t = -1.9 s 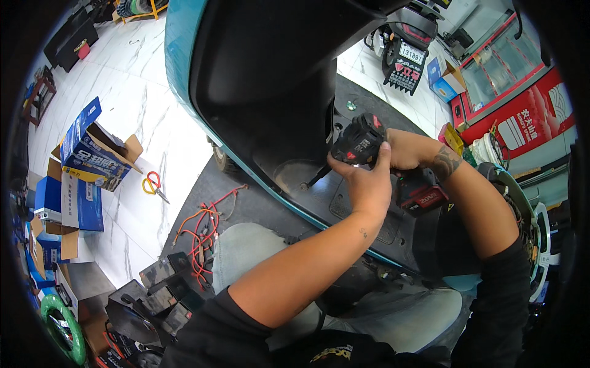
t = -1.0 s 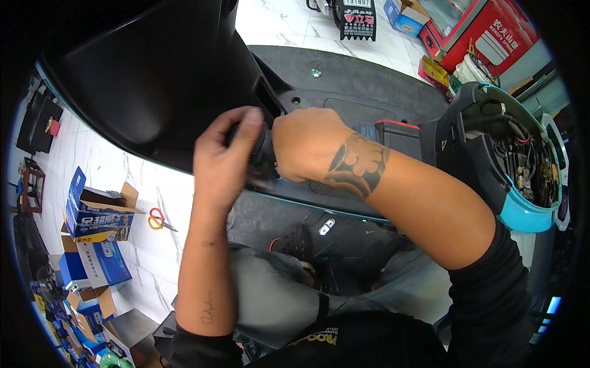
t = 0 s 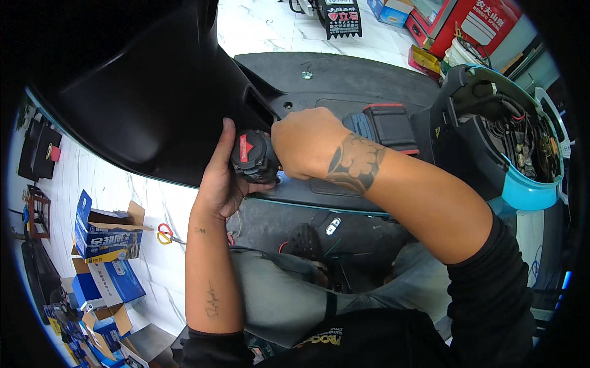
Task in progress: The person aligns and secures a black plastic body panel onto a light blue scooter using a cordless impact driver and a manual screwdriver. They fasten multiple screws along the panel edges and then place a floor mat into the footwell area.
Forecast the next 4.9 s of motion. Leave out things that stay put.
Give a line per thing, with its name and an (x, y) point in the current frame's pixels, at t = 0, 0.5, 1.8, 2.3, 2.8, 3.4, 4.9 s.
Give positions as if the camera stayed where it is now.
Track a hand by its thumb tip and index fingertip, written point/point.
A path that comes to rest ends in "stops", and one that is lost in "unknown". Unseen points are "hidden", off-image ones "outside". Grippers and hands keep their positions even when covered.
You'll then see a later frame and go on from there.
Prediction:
black and red cordless impact driver: (313, 143) (322, 143) (463, 218) (456, 210) (456, 219) (404, 173) (361, 83)
left hand: (224, 121)/(269, 140) (252, 106)/(277, 131) (449, 148)/(432, 176) (435, 137)/(435, 173) (434, 138)/(431, 183) (396, 89)/(405, 94) (279, 68)/(304, 74)
right hand: (299, 161)/(296, 155) (311, 165)/(312, 154) (444, 215)/(451, 223) (441, 210)/(452, 222) (437, 218)/(447, 230) (398, 174)/(396, 155) (387, 61)/(376, 64)

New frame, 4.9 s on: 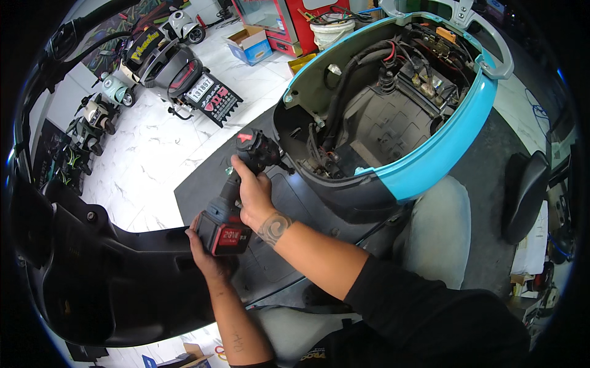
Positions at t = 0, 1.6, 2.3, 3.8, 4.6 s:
black and red cordless impact driver: (237, 189) (252, 191) (243, 181) (373, 261) (316, 233)
left hand: (182, 232)/(202, 214) (194, 217)/(220, 208) (196, 207)/(213, 205) (306, 206)/(288, 226) (275, 202)/(269, 199)
right hand: (235, 158)/(234, 162) (245, 160)/(246, 171) (236, 152)/(234, 163) (359, 284)/(351, 266) (290, 239)/(293, 237)

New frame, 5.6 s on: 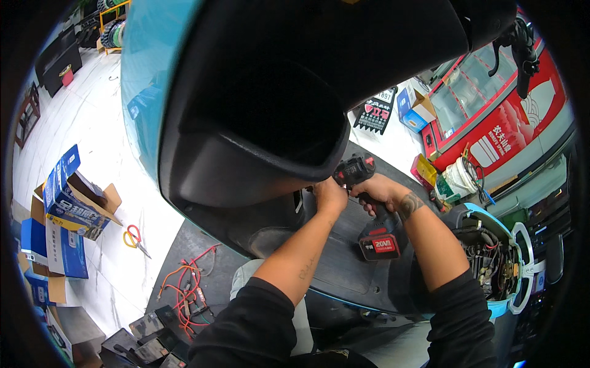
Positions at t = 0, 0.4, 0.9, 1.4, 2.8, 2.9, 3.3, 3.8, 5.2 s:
black and red cordless impact driver: (371, 202) (357, 176) (352, 171) (357, 183) (357, 184) (355, 181) (354, 185) (406, 229) outside
left hand: (339, 184)/(330, 170) (367, 190)/(352, 185) (383, 185)/(373, 180) (383, 188)/(374, 187) (344, 186)/(328, 183) (324, 180)/(311, 176) (309, 165)/(321, 163) (381, 154)/(395, 165) outside/(328, 354)
right hand: (353, 194)/(359, 198) (353, 185)/(358, 181) (336, 179)/(344, 181) (335, 184)/(344, 186) (337, 184)/(348, 187) (339, 182)/(347, 189) (339, 184)/(346, 189) (388, 215)/(394, 209) (351, 354)/(357, 336)

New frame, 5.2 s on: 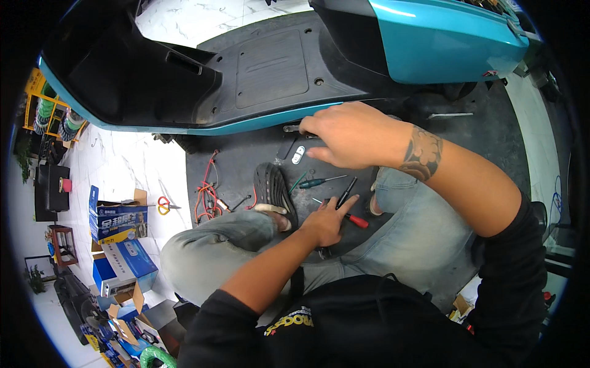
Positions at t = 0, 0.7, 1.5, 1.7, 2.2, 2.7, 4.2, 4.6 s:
black and red cordless impact driver: (326, 232) (325, 215) stops
small round black cap: hidden hidden hidden hidden (298, 79) (299, 80) (320, 96) (322, 121)
left hand: (342, 230)/(350, 196) (284, 195)/(278, 194) (283, 193)/(280, 190) (290, 185)/(293, 182) (286, 84)/(295, 71) (280, 81)/(292, 85) (301, 103)/(309, 98) (311, 113)/(320, 115)
right hand: (318, 158)/(313, 134) (373, 170)/(365, 145) (342, 166)/(343, 148) (338, 137)/(337, 119) (312, 96)/(305, 62) (313, 74)/(304, 89) (335, 101)/(325, 77) (330, 126)/(325, 107)

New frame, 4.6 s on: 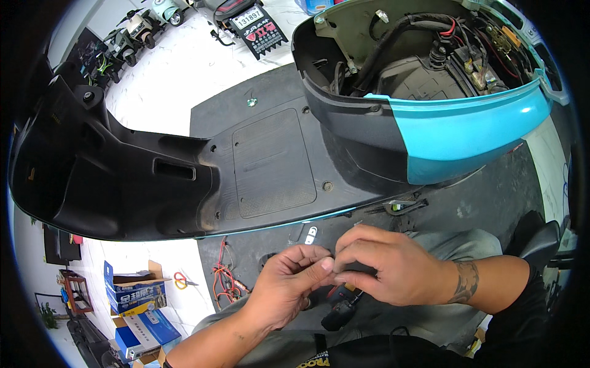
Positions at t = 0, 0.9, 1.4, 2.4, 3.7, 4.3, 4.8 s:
black and red cordless impact driver: (341, 305) (341, 305) (341, 305) (341, 305) (403, 304) (539, 271) (481, 299)
small round black cap: (335, 270) (347, 262) (357, 234) hidden hidden hidden hidden
left hand: (323, 259)/(332, 249) (338, 263)/(333, 267) (301, 247)/(300, 247) (156, 327)/(156, 324) (272, 294)/(272, 297) (297, 264)/(292, 263) (245, 269)/(241, 269)
right hand: (344, 280)/(338, 263) (355, 274)/(353, 258) (365, 244)/(361, 234) (428, 200)/(424, 193) (445, 314)/(430, 268) (524, 284)/(535, 265) (478, 300)/(476, 304)

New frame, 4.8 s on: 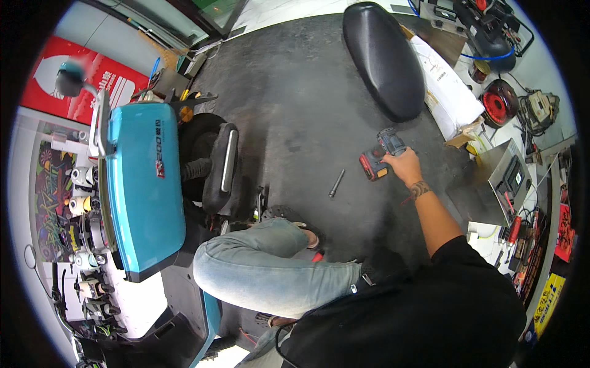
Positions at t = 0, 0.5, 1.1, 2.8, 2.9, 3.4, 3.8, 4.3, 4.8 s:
black and red cordless impact driver: (383, 154) (367, 163) (380, 153) hidden hidden hidden hidden hidden hidden
thin green screwdriver: hidden hidden hidden (198, 179) (198, 179) (198, 179) (198, 179) (216, 176) (209, 179)
left hand: (247, 335)/(250, 337) (185, 358)/(186, 360) (192, 295)/(192, 294) (174, 257)/(177, 259) (174, 257)/(176, 259) (172, 258)/(174, 258) (173, 257)/(174, 258) (170, 258)/(170, 258) (168, 257)/(169, 257)
right hand: (385, 156)/(397, 154) (365, 175)/(380, 162) (393, 157)/(401, 125) (105, 129)/(107, 115) (105, 128)/(106, 115) (110, 126)/(109, 115) (144, 161)/(151, 152) (211, 181)/(217, 173) (211, 184)/(212, 178)

